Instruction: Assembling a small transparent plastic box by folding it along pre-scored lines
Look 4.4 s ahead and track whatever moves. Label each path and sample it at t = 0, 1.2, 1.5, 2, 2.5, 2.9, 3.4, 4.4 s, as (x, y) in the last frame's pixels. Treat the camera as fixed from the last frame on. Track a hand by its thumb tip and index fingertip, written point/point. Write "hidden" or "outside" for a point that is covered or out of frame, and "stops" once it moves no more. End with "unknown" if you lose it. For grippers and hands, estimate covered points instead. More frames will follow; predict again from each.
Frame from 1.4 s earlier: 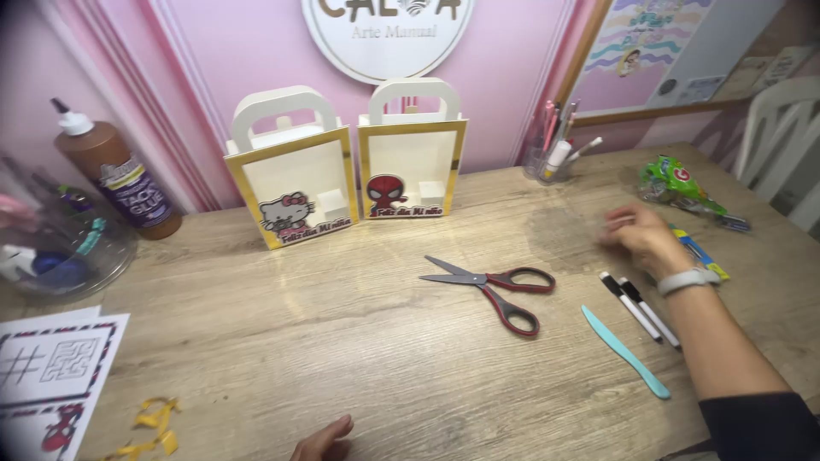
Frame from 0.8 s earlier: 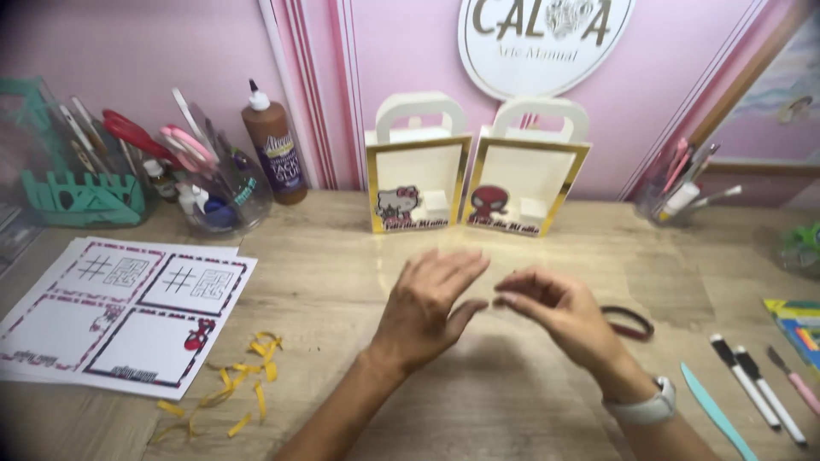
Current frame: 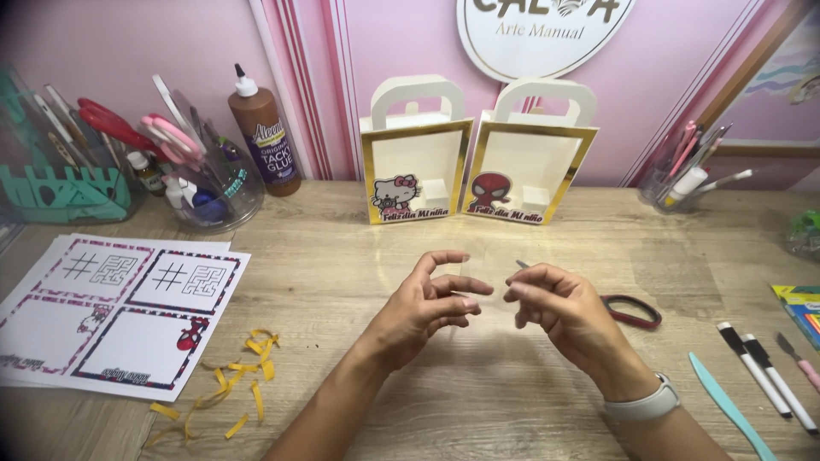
small clear plastic box sheet: (493, 284) (489, 289) (485, 265) (492, 293) (491, 282) (494, 291) stops
left hand: (474, 303)/(465, 259) (491, 306)/(501, 272) (481, 292)/(498, 269) (494, 308)/(498, 270) (491, 310)/(487, 252) (489, 316)/(499, 274) (478, 279)/(490, 263) (489, 309)/(487, 270)
right hand: (516, 285)/(513, 279) (509, 301)/(503, 298) (509, 303)/(500, 296) (502, 311)/(496, 297) (507, 301)/(500, 295) (504, 307)/(498, 296) (510, 304)/(520, 266) (499, 311)/(506, 275)

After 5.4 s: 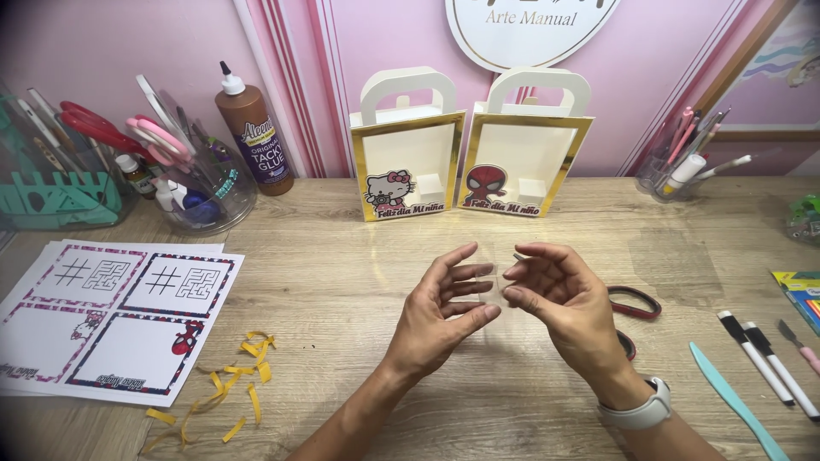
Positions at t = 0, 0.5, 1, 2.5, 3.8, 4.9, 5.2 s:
left hand: (499, 313)/(476, 246) (497, 309)/(492, 258) (492, 301)/(483, 251) (508, 320)/(504, 272) (502, 328)/(507, 279) (505, 341)/(492, 282) (498, 318)/(499, 281)
right hand: (510, 294)/(521, 248) (502, 291)/(515, 271) (505, 293)/(506, 275) (517, 316)/(514, 295) (504, 314)/(509, 298) (506, 301)/(509, 292) (513, 288)/(517, 254)

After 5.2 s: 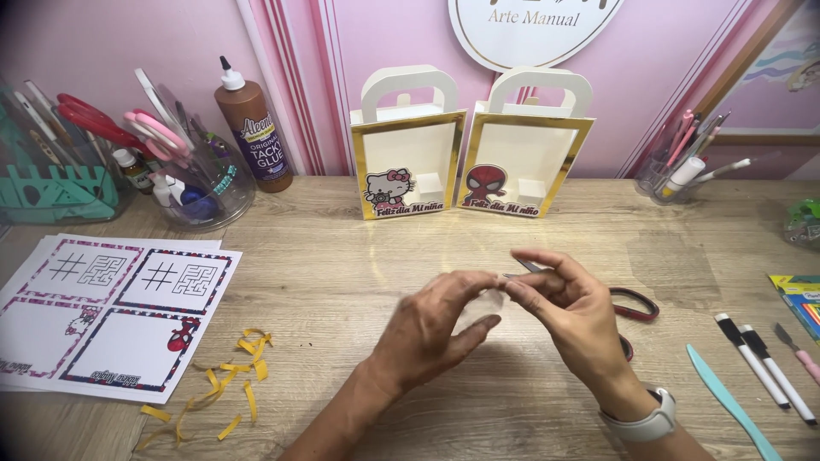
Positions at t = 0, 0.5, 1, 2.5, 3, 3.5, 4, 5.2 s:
left hand: (496, 319)/(498, 281) (501, 311)/(504, 270) (499, 302)/(504, 270) (488, 299)/(500, 284) stops
right hand: (512, 288)/(516, 253) (514, 289)/(513, 268) (513, 291)/(517, 272) (510, 289)/(516, 266) (501, 306)/(513, 280) (493, 307)/(498, 280) stops

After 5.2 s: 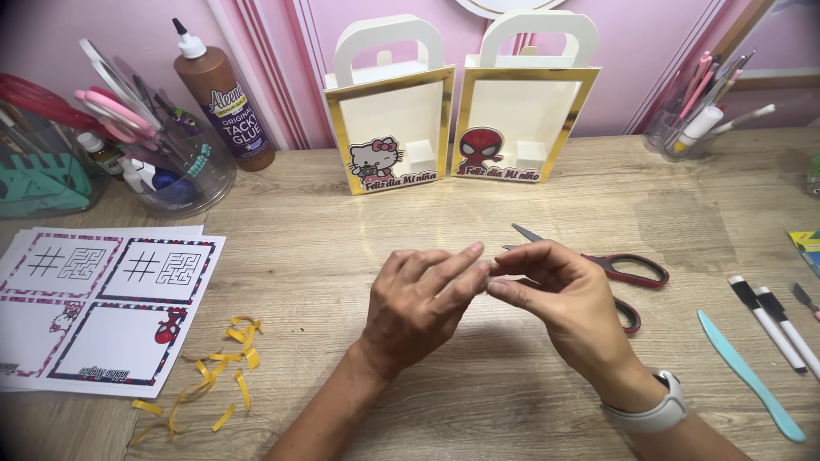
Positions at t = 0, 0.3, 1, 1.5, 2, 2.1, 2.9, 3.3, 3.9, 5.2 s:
left hand: (483, 277)/(496, 261) (483, 282)/(491, 265) (490, 296)/(493, 273) (492, 301)/(487, 268) (480, 283)/(486, 267) stops
right hand: (491, 288)/(499, 261) (486, 289)/(492, 261) (493, 289)/(491, 273) (502, 298)/(510, 266) (508, 272)/(504, 247) (507, 272)/(505, 244) (493, 288)/(493, 269) stops

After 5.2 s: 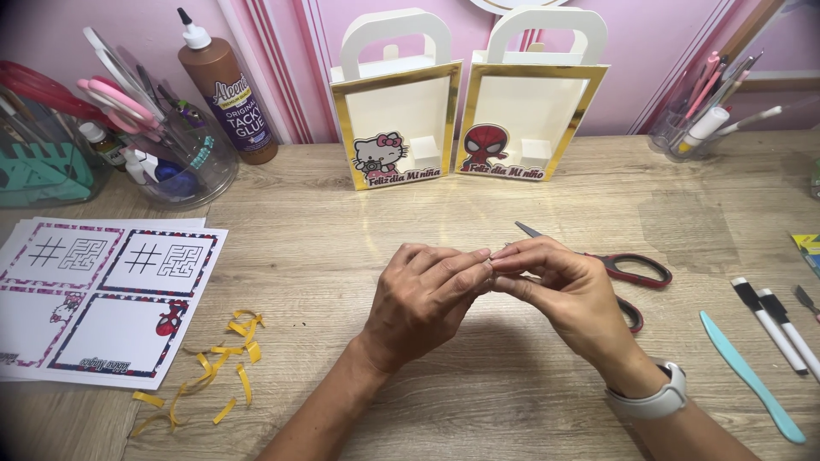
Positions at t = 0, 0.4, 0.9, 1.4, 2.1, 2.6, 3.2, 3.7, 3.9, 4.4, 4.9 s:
small clear plastic box sheet: (488, 269) (492, 270) (491, 267) (490, 286) (489, 273) (492, 285) stops
left hand: (491, 279)/(498, 267) (491, 279)/(502, 267) (490, 278)/(503, 266) (497, 309)/(492, 271) (495, 301)/(495, 254) (489, 283)/(501, 267) (496, 297)/(503, 268) stops
right hand: (497, 284)/(497, 264) (501, 283)/(502, 265) (500, 279)/(501, 262) (499, 302)/(500, 265) (501, 286)/(502, 259) (498, 294)/(498, 264) (499, 297)/(513, 288) (505, 300)/(512, 296) (504, 290)/(508, 287) (506, 294)/(508, 276) (499, 297)/(503, 277)

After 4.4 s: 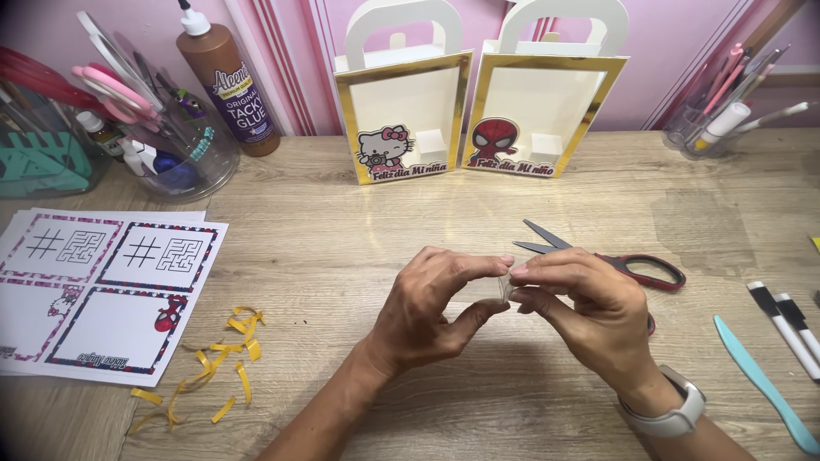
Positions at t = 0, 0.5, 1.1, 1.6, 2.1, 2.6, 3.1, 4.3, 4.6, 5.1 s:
small clear plastic box sheet: (504, 286) (504, 286) (502, 288) (500, 284) (499, 282) (476, 229) (466, 254) (495, 277) stops
left hand: (507, 302)/(503, 270) (505, 302)/(509, 274) (503, 295)/(504, 272) (501, 290)/(499, 271) (502, 287)/(510, 271) (469, 248)/(450, 211) (468, 255)/(457, 225) (501, 296)/(495, 260) (502, 301)/(490, 258) (497, 305)/(488, 260)
right hand: (515, 296)/(517, 278) (507, 299)/(513, 278) (513, 298)/(510, 285) (511, 298)/(506, 283) (509, 304)/(529, 258) (519, 259)/(521, 233) (477, 317)/(503, 259) (512, 280)/(528, 259) (523, 270)/(526, 248) (511, 293)/(505, 268)

